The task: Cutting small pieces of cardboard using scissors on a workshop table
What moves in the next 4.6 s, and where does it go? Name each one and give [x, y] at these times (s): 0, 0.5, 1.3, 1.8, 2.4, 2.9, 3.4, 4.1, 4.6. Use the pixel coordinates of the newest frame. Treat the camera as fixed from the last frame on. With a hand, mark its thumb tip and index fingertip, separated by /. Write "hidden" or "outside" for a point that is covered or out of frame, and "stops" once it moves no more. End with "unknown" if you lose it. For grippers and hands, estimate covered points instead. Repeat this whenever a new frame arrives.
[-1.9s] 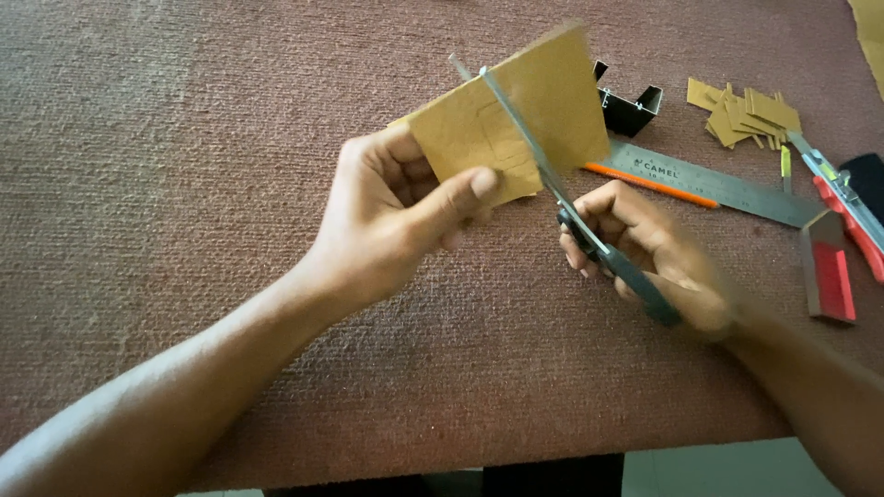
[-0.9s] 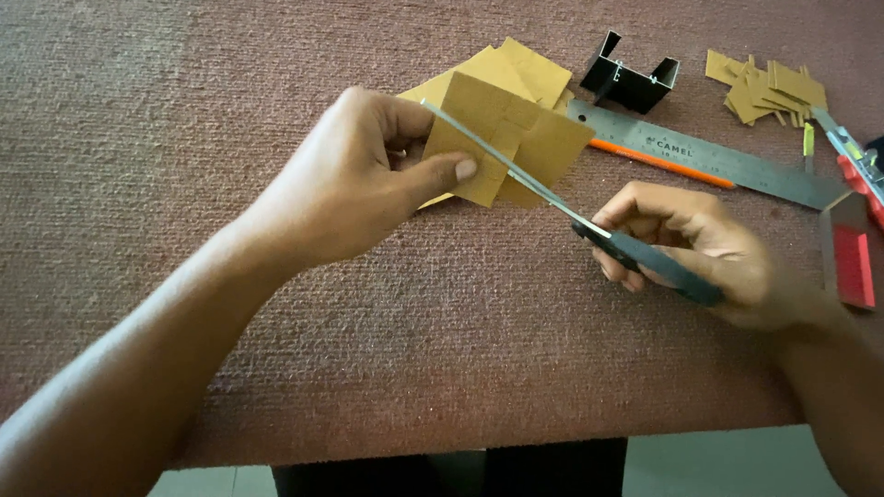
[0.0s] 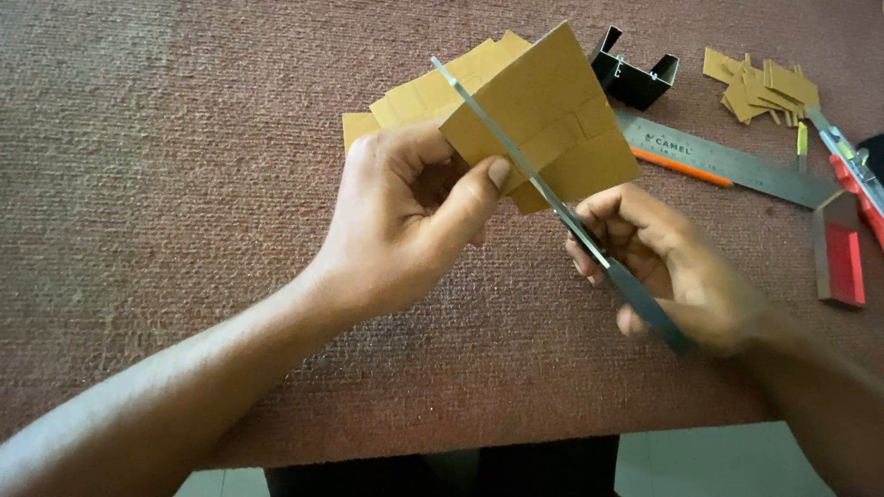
pencil-marked brown cardboard piece: [541, 120] [543, 124] [542, 126] [536, 123] [553, 145] [547, 150] [543, 117] [547, 127] [549, 127]
left hand: [500, 166]/[488, 206] [504, 177]/[483, 226] [507, 176]/[494, 217] [503, 176]/[475, 216] [498, 179]/[487, 232] [496, 188]/[464, 237] [501, 159]/[498, 211] [504, 168]/[473, 223] [507, 169]/[485, 221]
right hand: [602, 322]/[572, 240] [603, 312]/[572, 237] [606, 280]/[579, 239] [592, 273]/[582, 251] [603, 294]/[578, 238] [591, 285]/[572, 245] [616, 305]/[584, 255] stops

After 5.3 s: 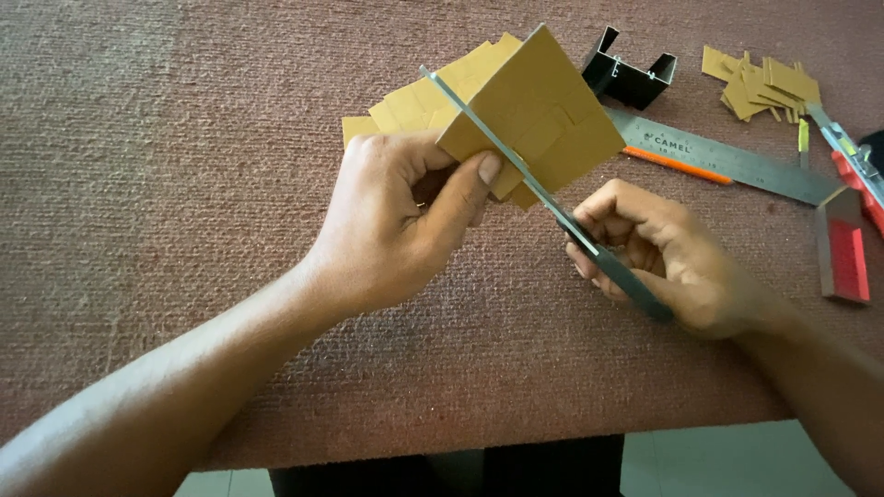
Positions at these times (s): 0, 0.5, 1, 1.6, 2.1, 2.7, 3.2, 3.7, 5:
pencil-marked brown cardboard piece: [532, 117] [541, 134] [558, 140] [527, 60] [484, 114] [494, 117] [496, 117] [491, 111] [515, 133]
left hand: [490, 158]/[489, 211] [501, 174]/[476, 234] [487, 153]/[445, 215] [461, 101]/[456, 166] [506, 197]/[478, 224] [508, 202]/[498, 211] [508, 204]/[507, 204] [501, 199]/[496, 202] [518, 225]/[522, 214]
right hand: [593, 274]/[575, 252] [588, 275]/[573, 250] [591, 269]/[574, 243] [599, 300]/[570, 242] [602, 298]/[571, 240] [598, 291]/[571, 246] [606, 298]/[573, 248] [597, 276]/[575, 246] [592, 292]/[569, 250]

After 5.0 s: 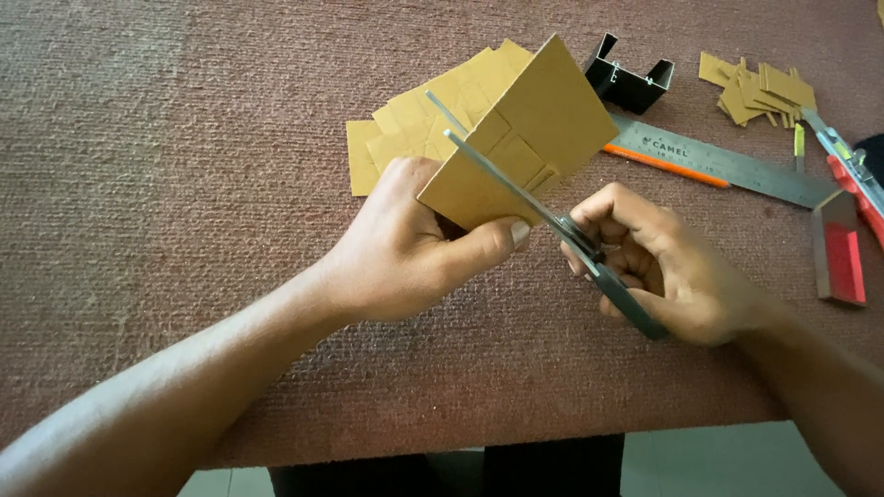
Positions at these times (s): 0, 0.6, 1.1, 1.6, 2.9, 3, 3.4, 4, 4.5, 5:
black-handled scissors: [561, 229] [564, 233] [659, 149] [601, 180] [595, 198] [597, 200] [594, 199] [589, 195] [586, 193] [579, 191]
pencil-marked brown cardboard piece: [519, 138] [522, 143] [486, 126] [533, 200] [512, 129] [513, 130] [513, 129] [512, 127] [509, 123] [498, 115]
left hand: [523, 227]/[526, 217] [526, 231]/[526, 227] [465, 174]/[453, 188] [493, 219]/[478, 213] [461, 145]/[499, 48] [464, 146]/[500, 48] [456, 151]/[503, 50] [462, 140]/[498, 39] [463, 137]/[499, 36] [454, 126]/[489, 25]
right hand: [595, 293]/[572, 253] [592, 293]/[572, 242] [655, 192]/[655, 153] [575, 259]/[593, 189] [639, 270]/[603, 228] [646, 274]/[602, 229] [641, 272]/[603, 228] [645, 270]/[599, 230] [637, 265]/[599, 228] [611, 251]/[593, 232]

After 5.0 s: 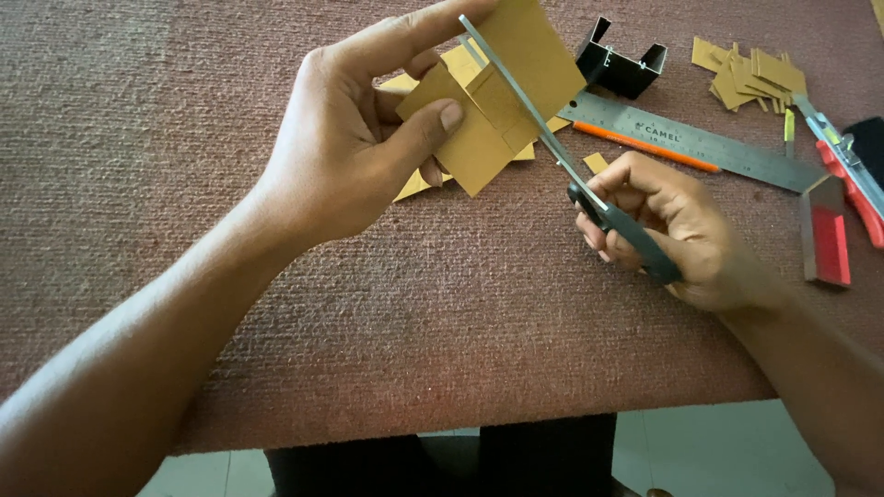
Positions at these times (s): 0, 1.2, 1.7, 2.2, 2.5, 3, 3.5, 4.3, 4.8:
black-handled scissors: [575, 175] [558, 185] [566, 198] [561, 184] [559, 187] [559, 191] [565, 195] [608, 268] [619, 172]
pencil-marked brown cardboard piece: [495, 97] [492, 116] [505, 139] [500, 129] [496, 128] [507, 153] [507, 164] [428, 163] [434, 167]
left hand: [451, 108]/[485, 5] [464, 103]/[470, 120] [486, 131]/[491, 143] [479, 117]/[480, 138] [480, 115]/[480, 137] [493, 144]/[490, 163] [507, 151]/[501, 170] [428, 144]/[440, 133] [428, 195]/[432, 177]
right hand: [606, 234]/[588, 216] [591, 243]/[576, 226] [597, 251]/[572, 226] [593, 246]/[579, 222] [587, 247]/[573, 228] [597, 252]/[569, 225] [585, 244]/[574, 223] [725, 279]/[630, 300] [702, 262]/[587, 216]

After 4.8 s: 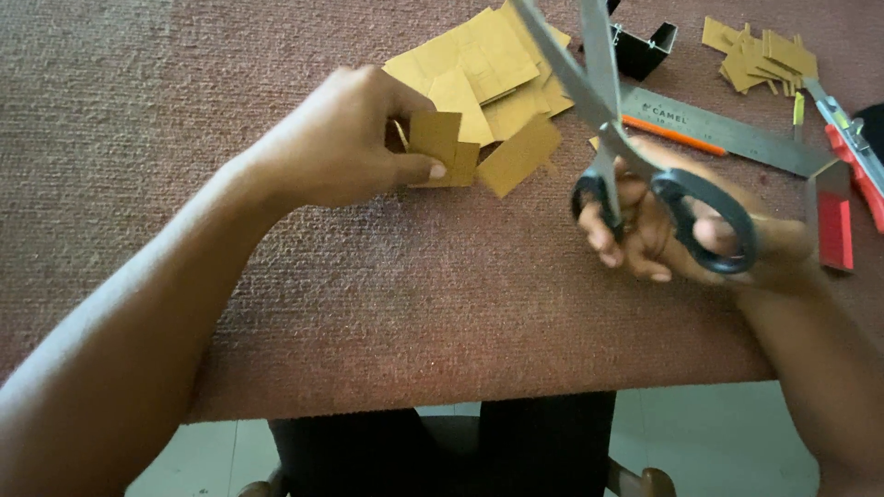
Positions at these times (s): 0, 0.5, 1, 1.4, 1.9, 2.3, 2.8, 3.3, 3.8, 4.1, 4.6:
black-handled scissors: [624, 149] [692, 219] [697, 379] [618, 406] [604, 117] [551, 98] [548, 118] [539, 122] [535, 115] [531, 117] [539, 125]
pencil-marked brown cardboard piece: [439, 146] [473, 126] [589, 205] [717, 249] outside outside outside outside outside outside outside
left hand: [433, 174]/[437, 157] [442, 154]/[434, 147] [562, 189]/[525, 221] [680, 246]/[598, 278] outside/[564, 8] outside/[513, 14] [498, 39]/[493, 68] [500, 53]/[481, 93] [493, 48]/[465, 93] [477, 15]/[480, 81] [495, 40]/[483, 114]
right hand: [704, 238]/[592, 196] [693, 352]/[712, 218] outside/[661, 412] outside/[616, 415] [625, 210]/[575, 146] [577, 84]/[543, 133] [564, 102]/[544, 141] [553, 195]/[538, 148] [548, 196]/[539, 158] [544, 200]/[542, 159] [547, 199]/[546, 157]

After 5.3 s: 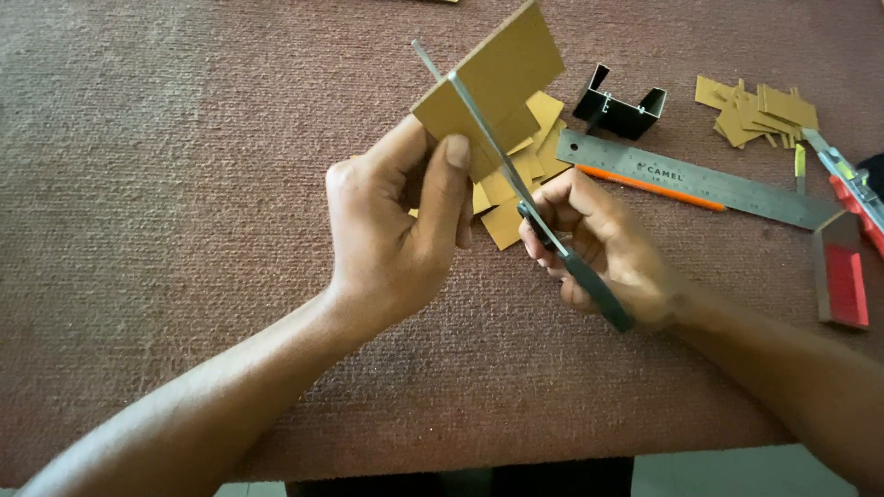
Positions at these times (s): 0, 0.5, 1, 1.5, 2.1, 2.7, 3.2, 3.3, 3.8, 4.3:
pencil-marked brown cardboard piece: [490, 88] [498, 98] [496, 99] [489, 93] [496, 115] [494, 104] [451, 142] stops
left hand: [457, 137]/[460, 191] [463, 144]/[434, 207] [463, 146]/[453, 207] [455, 143]/[442, 209] [452, 140]/[442, 212] [435, 115]/[444, 153] [488, 177]/[481, 234] [481, 179]/[475, 212] [477, 185]/[462, 218] [475, 184]/[463, 219]
right hand: [542, 229]/[535, 225] [540, 279]/[531, 226] [543, 285]/[529, 231] [537, 276]/[534, 237] [532, 274]/[532, 237] [544, 290]/[529, 228] [543, 236]/[536, 218] [556, 203]/[546, 217] [551, 215]/[543, 218] [553, 203]/[543, 218]

